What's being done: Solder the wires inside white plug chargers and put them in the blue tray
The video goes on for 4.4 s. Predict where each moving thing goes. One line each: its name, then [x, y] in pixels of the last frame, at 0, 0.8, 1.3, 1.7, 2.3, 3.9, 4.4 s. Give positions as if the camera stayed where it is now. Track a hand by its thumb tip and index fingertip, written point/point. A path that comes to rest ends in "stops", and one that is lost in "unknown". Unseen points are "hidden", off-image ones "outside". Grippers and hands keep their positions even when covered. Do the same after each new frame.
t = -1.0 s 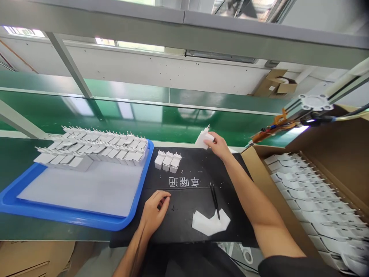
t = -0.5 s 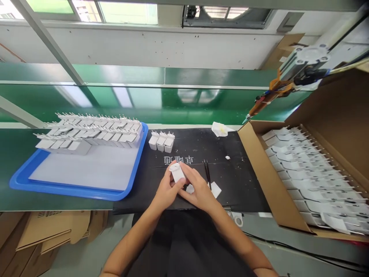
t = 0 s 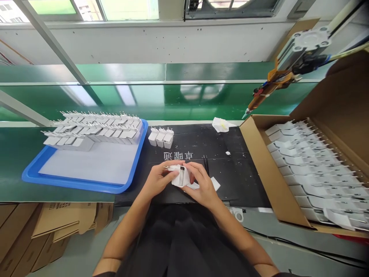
white plug charger: [180, 175] [177, 167] [170, 170] [171, 170] [180, 161] [189, 161] [189, 162]
orange pneumatic dispensing gun: [274, 84] [274, 84] [274, 83] [263, 91] [227, 134] hidden hidden
left hand: [179, 170]/[182, 162] [184, 175]/[178, 161] [180, 178]/[174, 162] [181, 177]/[175, 159] [187, 166]/[182, 155] [200, 167]/[192, 155] [200, 169]/[192, 154]
right hand: [182, 182]/[183, 164] [181, 180]/[185, 159] [256, 102]/[270, 90] [236, 111]/[247, 96] [199, 156]/[210, 127] [191, 172]/[204, 138] [191, 173]/[204, 139]

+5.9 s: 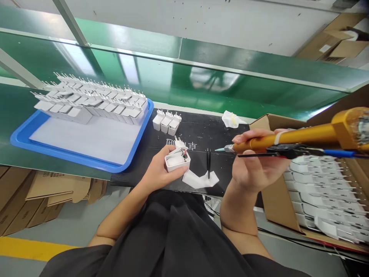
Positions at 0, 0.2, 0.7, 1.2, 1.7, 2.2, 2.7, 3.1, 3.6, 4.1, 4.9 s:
white plug charger: [178, 158] [175, 158] [168, 152] [169, 153] [169, 155] [170, 157] [171, 164] [171, 164] [171, 166] stops
orange pneumatic dispensing gun: [340, 132] [339, 131] [334, 130] [335, 130] [334, 131] [333, 131] [331, 130] [329, 130] [329, 129] stops
left hand: [187, 168]/[180, 156] [178, 164]/[175, 154] [176, 157]/[172, 153] [173, 155]/[171, 149] [172, 157]/[173, 143] [172, 159]/[178, 154] [175, 165]/[177, 163] [177, 169]/[178, 160] [177, 168]/[174, 164] [171, 165]/[177, 163] [172, 169]/[173, 162]
right hand: [245, 152]/[274, 135] [245, 151]/[276, 133] [247, 150]/[279, 134] [246, 148]/[281, 134] [247, 148]/[282, 133] [247, 148]/[282, 133] [248, 148]/[280, 134] [249, 148]/[279, 134] [250, 146]/[281, 133] stops

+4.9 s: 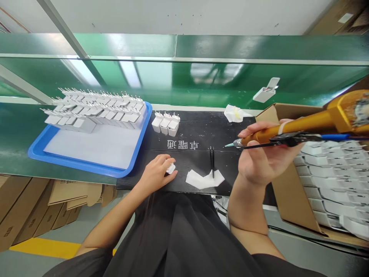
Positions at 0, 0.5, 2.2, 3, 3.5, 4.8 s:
white plug charger: [171, 168] [164, 155] [160, 155] stops
white plug charger: [265, 93] [265, 93] [258, 92] [213, 173] [208, 166] [198, 156]
orange pneumatic dispensing gun: [334, 118] [330, 120] [313, 96] [324, 86] [327, 94] [342, 128]
left hand: [175, 171]/[175, 163] [172, 163]/[165, 142] [234, 116]/[240, 99] [211, 157]/[210, 143] [204, 175]/[201, 157] [202, 161]/[198, 150]
right hand: [248, 143]/[283, 125] [250, 142]/[286, 125] [278, 128]/[315, 109] [266, 129]/[298, 110] [264, 131]/[300, 113] [238, 162]/[262, 131]

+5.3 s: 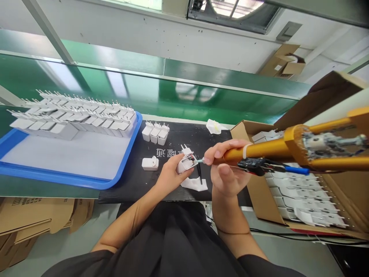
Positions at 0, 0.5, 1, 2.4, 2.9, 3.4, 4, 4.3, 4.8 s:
white plug charger: [187, 162] [188, 163] [190, 162] [179, 168] [182, 171] [182, 167] [179, 167] [178, 164] [179, 161]
orange pneumatic dispensing gun: [293, 146] [294, 147] [297, 148] [283, 129] [270, 109] [273, 111] [273, 109] [271, 108] [269, 108]
left hand: [192, 169]/[189, 156] [193, 170]/[189, 157] [199, 171]/[194, 159] [185, 170]/[183, 161] [190, 175]/[186, 165] [188, 174]/[184, 165] [183, 174]/[179, 166] [183, 172]/[179, 165] [181, 163]/[183, 161]
right hand: [219, 165]/[230, 147] [219, 167]/[231, 146] [210, 179]/[226, 150] [231, 151]/[243, 134] [242, 136]/[257, 124] [259, 135]/[250, 135] [252, 134]/[256, 128] stops

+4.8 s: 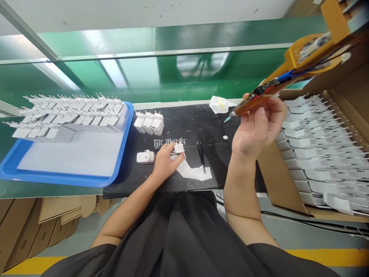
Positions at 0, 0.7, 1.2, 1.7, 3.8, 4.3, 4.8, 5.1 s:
orange pneumatic dispensing gun: [293, 64] [291, 64] [289, 65] [286, 66] hidden [287, 81] [276, 72] [246, 77]
left hand: [180, 153]/[182, 151] [178, 156]/[185, 148] [183, 159]/[183, 150] [186, 159]/[180, 144] [90, 139]/[66, 125] [86, 136]/[53, 120] [168, 125]/[154, 87] [235, 108]/[231, 97]

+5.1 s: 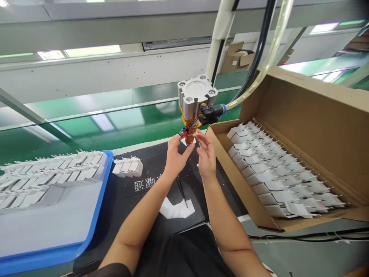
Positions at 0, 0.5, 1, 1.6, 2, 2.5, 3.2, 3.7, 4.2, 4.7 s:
white plug charger: hidden hidden [184, 123] [158, 185] [158, 185] [161, 180] [159, 181] [159, 188] [164, 187] [166, 183]
orange pneumatic dispensing gun: [191, 125] [197, 113] [196, 108] [196, 116] [189, 120] [192, 125] [203, 131] stops
left hand: [192, 145]/[187, 137] [185, 140]/[182, 133] [181, 137]/[179, 130] [185, 146]/[183, 138] [175, 183]/[155, 160] [167, 186]/[162, 163] [164, 185]/[167, 172] [164, 187]/[168, 176] [163, 182]/[169, 179] [166, 192]/[168, 176]

